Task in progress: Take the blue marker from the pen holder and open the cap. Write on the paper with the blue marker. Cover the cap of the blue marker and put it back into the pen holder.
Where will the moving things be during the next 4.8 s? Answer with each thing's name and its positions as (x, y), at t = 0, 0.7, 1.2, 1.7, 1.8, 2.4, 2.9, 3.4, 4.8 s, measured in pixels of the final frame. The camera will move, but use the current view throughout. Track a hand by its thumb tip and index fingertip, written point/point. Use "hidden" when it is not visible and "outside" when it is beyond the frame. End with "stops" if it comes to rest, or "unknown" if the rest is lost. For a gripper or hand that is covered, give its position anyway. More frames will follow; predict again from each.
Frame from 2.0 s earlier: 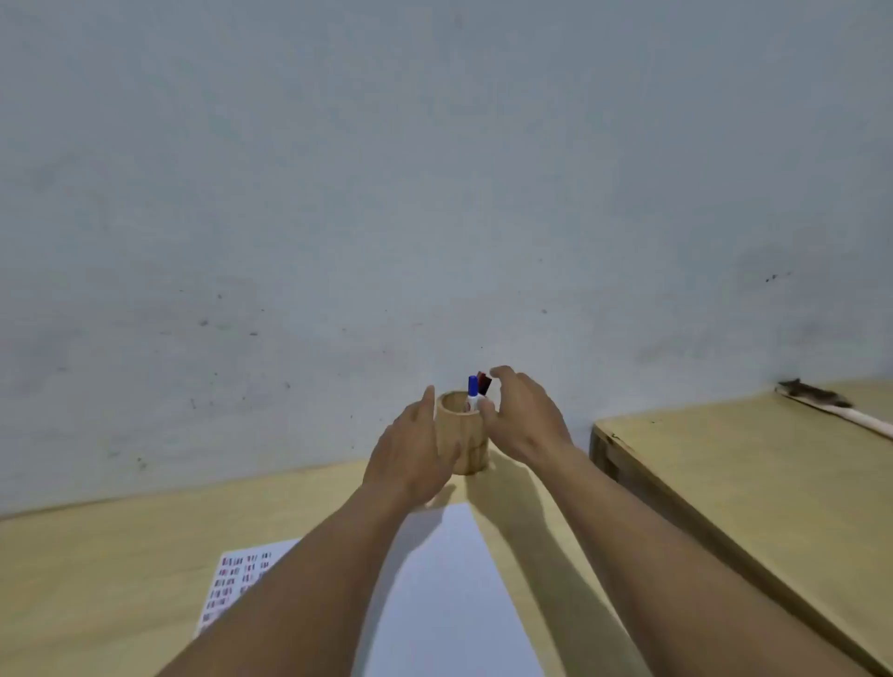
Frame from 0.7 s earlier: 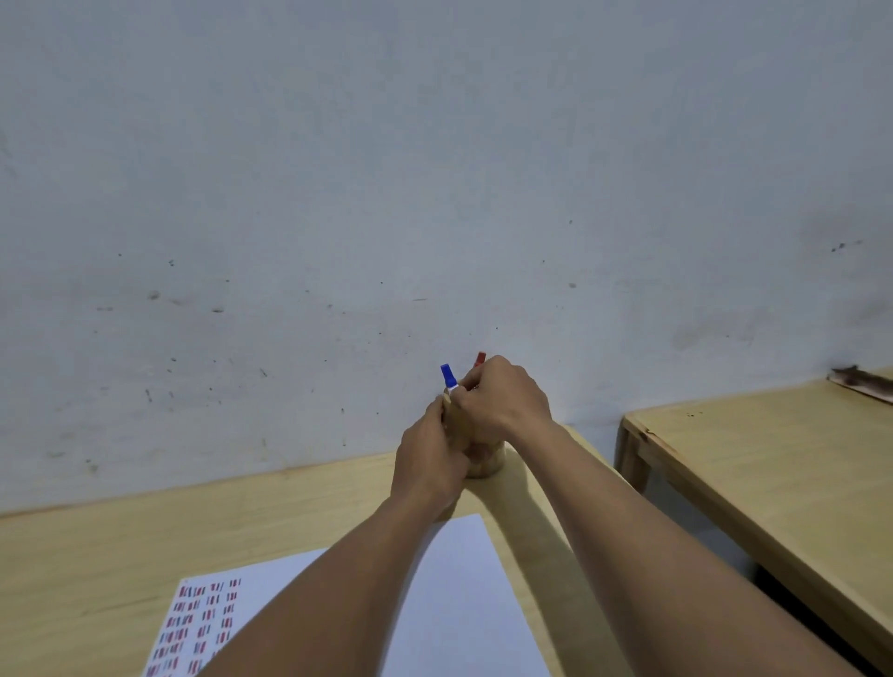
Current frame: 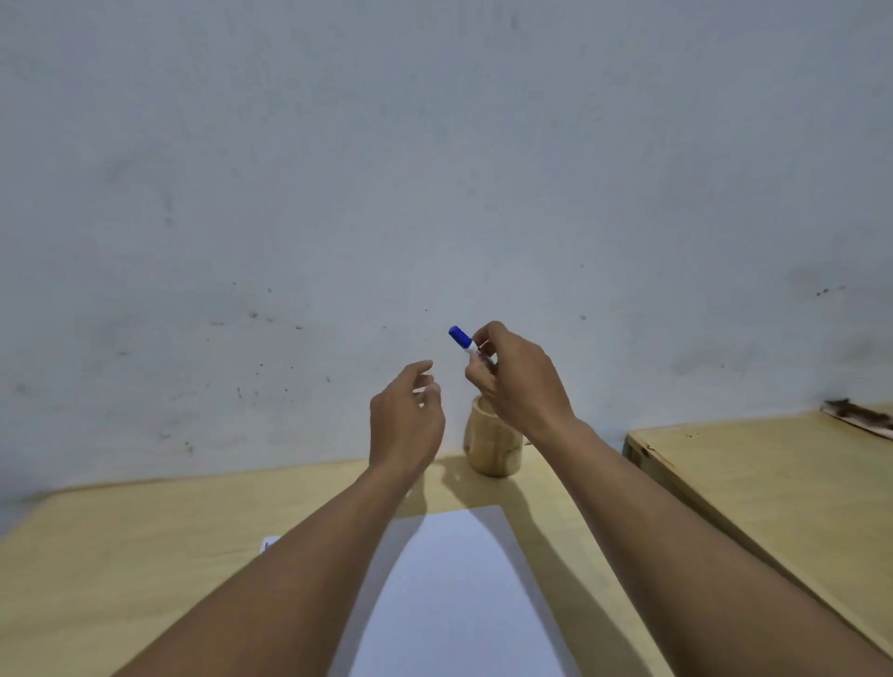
blue marker: (483, 360) (424, 417) (370, 465) (346, 517) (346, 521) (329, 645) (319, 656) (342, 628) (383, 508)
blue marker cap: (459, 336) (362, 408) (261, 485) (238, 541) (234, 552) (210, 611) (210, 611) (210, 611) (306, 510)
left hand: (426, 384)/(430, 362) (354, 402)/(361, 406) (262, 463)/(256, 484) (209, 601)/(216, 602) (217, 589)/(242, 580) outside/(185, 619) outside/(186, 619) (162, 655)/(167, 609) (297, 495)/(300, 496)
right hand: (476, 353)/(478, 346) (390, 392)/(377, 433) (318, 469)/(310, 474) (304, 542)/(300, 548) (303, 552)/(301, 555) outside outside (291, 652)/(306, 674) (357, 487)/(349, 512)

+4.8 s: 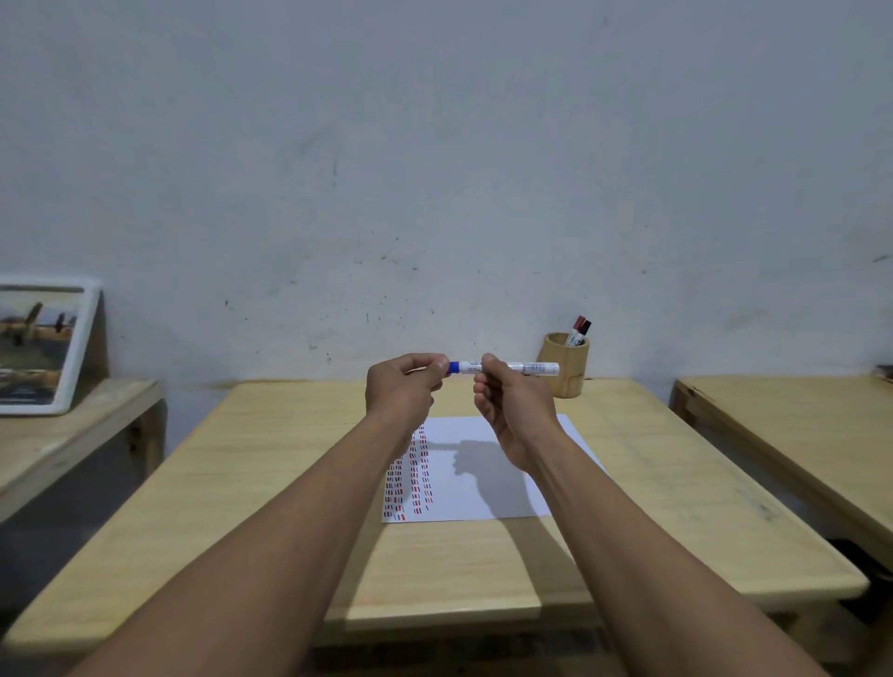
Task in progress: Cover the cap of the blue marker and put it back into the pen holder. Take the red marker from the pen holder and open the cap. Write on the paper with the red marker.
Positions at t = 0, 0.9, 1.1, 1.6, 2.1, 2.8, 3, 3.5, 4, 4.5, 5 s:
blue marker: (504, 367) (554, 326) (582, 320) (567, 313) (569, 338) stops
red marker: (572, 336) (572, 336) (572, 336) (572, 336) (572, 336) (574, 312) (574, 293) (556, 306) (546, 315) (503, 338) (463, 390)
blue marker cap: (452, 367) (543, 299) (583, 283) (573, 289) (574, 323) stops
red marker cap: (579, 322) (579, 322) hidden hidden hidden (579, 287) (577, 263) (530, 303) (493, 315) (427, 352) (399, 401)
left hand: (445, 359)/(447, 360) (522, 292)/(532, 295) (532, 329)/(528, 317) (569, 381)/(540, 348) (574, 374)/(555, 359) (568, 373)/(532, 341) (548, 352)/(512, 317) (524, 288)/(530, 291) (488, 306)/(495, 313) (425, 340)/(427, 355) (364, 448)/(370, 454)
right hand: (483, 358)/(480, 370) (551, 336)/(552, 348) (578, 317)/(578, 321) (564, 305)/(568, 312) (582, 319)/(588, 313) (575, 293)/(579, 295) (574, 268)/(574, 264) (534, 306)/(543, 293) (509, 303)/(499, 328) (465, 345)/(465, 347) (427, 404)/(426, 412)

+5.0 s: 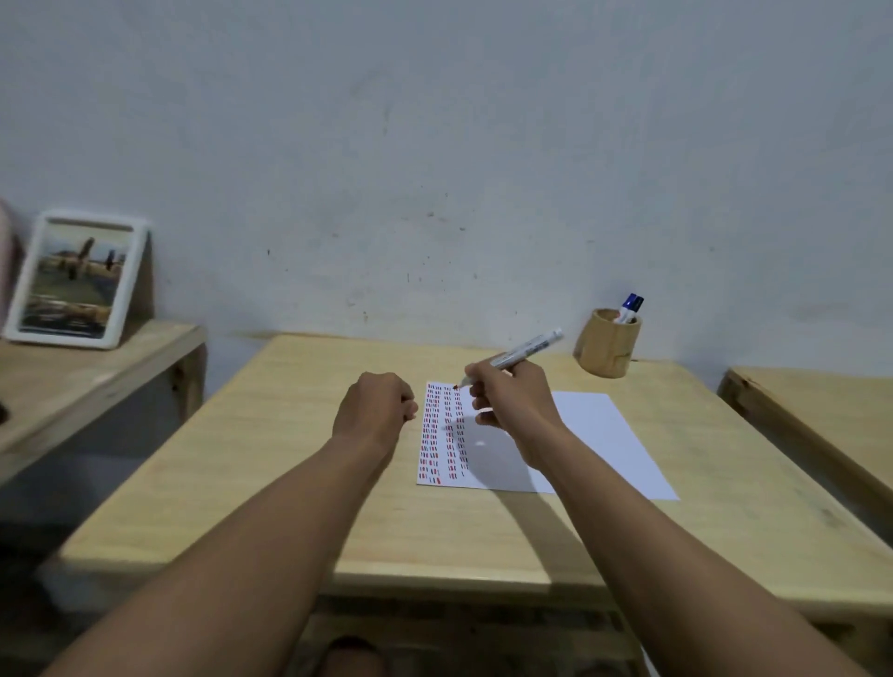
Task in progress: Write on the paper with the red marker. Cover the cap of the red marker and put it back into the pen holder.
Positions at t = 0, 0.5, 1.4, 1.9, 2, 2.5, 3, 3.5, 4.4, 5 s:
red marker: (511, 357) (511, 409) (501, 425) (536, 386) (538, 381) (550, 355) (569, 337) (576, 331) (634, 303) (616, 307)
red marker cap: (441, 364) (411, 408) (411, 408) (434, 383) (439, 378) (465, 351) (506, 333) (540, 313) (650, 267) (624, 288)
left hand: (400, 409)/(407, 415) (400, 414)/(393, 406) (408, 445)/(399, 423) (425, 400)/(421, 376) (416, 406)/(420, 409) (458, 347)/(463, 346) (500, 326)/(511, 330) (534, 296)/(544, 309) (587, 293)/(595, 286) (622, 337)/(605, 332)
right hand: (471, 369)/(469, 377) (474, 428)/(483, 439) (468, 449)/(475, 460) (489, 393)/(495, 405) (500, 385)/(496, 400) (523, 350)/(515, 355) (536, 325)/(530, 338) (566, 314)/(590, 311) (635, 292)/(636, 296) (622, 307)/(619, 317)

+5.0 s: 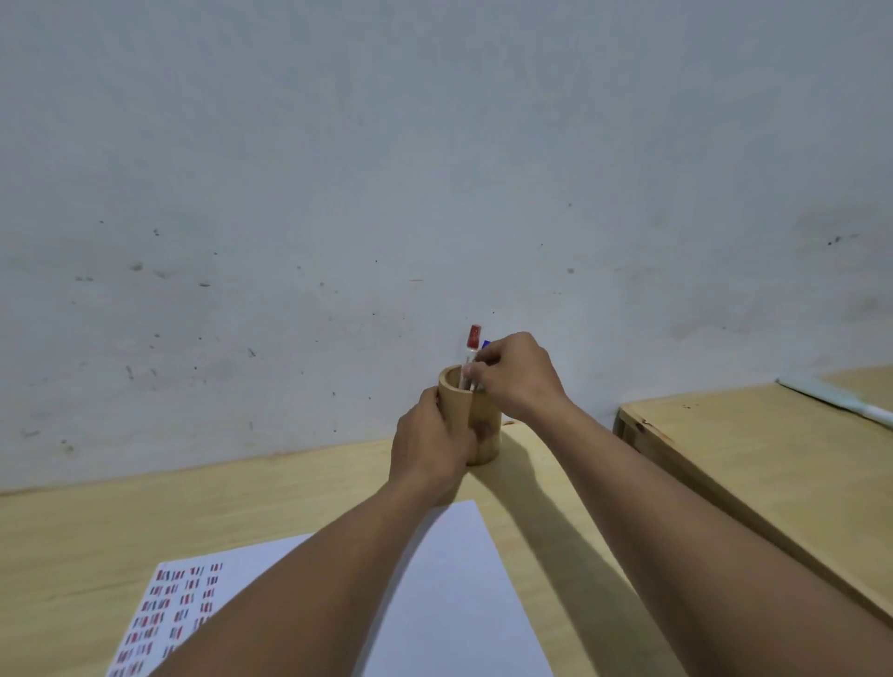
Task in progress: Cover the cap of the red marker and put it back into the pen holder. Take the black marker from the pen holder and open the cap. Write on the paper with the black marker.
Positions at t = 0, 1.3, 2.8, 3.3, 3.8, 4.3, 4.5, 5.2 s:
black marker: hidden (421, 346) (246, 562) (236, 658) outside outside outside (256, 642)
red marker cap: (474, 336) hidden (454, 350) stops
black marker cap: hidden (385, 314) (61, 597) (72, 651) outside outside outside (114, 631)
left hand: (479, 413)/(459, 403) (354, 377)/(350, 339) (47, 579)/(67, 596) (64, 671)/(63, 583) outside outside outside (30, 662)/(81, 629)
right hand: (474, 365)/(474, 379) (409, 321)/(405, 320) (187, 555)/(175, 574) outside outside outside outside (217, 616)/(213, 634)

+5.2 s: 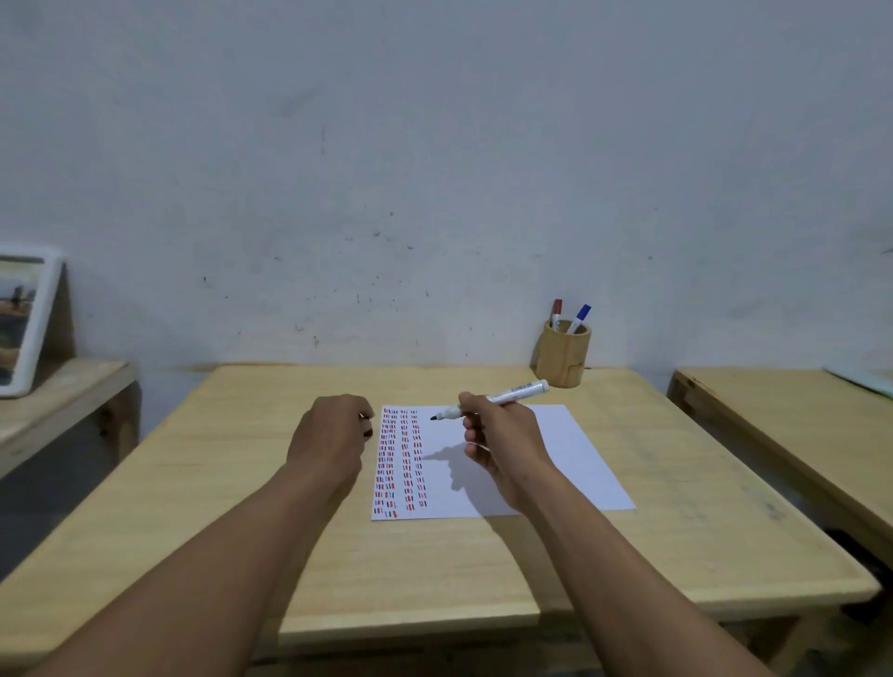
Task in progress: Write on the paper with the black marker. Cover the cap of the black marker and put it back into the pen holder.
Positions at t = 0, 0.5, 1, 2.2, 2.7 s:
black marker: (491, 401) (513, 378) (526, 376) (595, 297) (572, 325)
black marker cap: (410, 402) (443, 381) (469, 372) (610, 272) (573, 311)
left hand: (354, 421)/(366, 417) (433, 374)/(439, 373) (458, 362)/(469, 365) (586, 351)/(560, 336) (564, 339)/(550, 347)
right hand: (462, 398)/(458, 408) (484, 372)/(478, 381) (498, 366)/(491, 375) (603, 288)/(604, 282) (574, 325)/(577, 340)

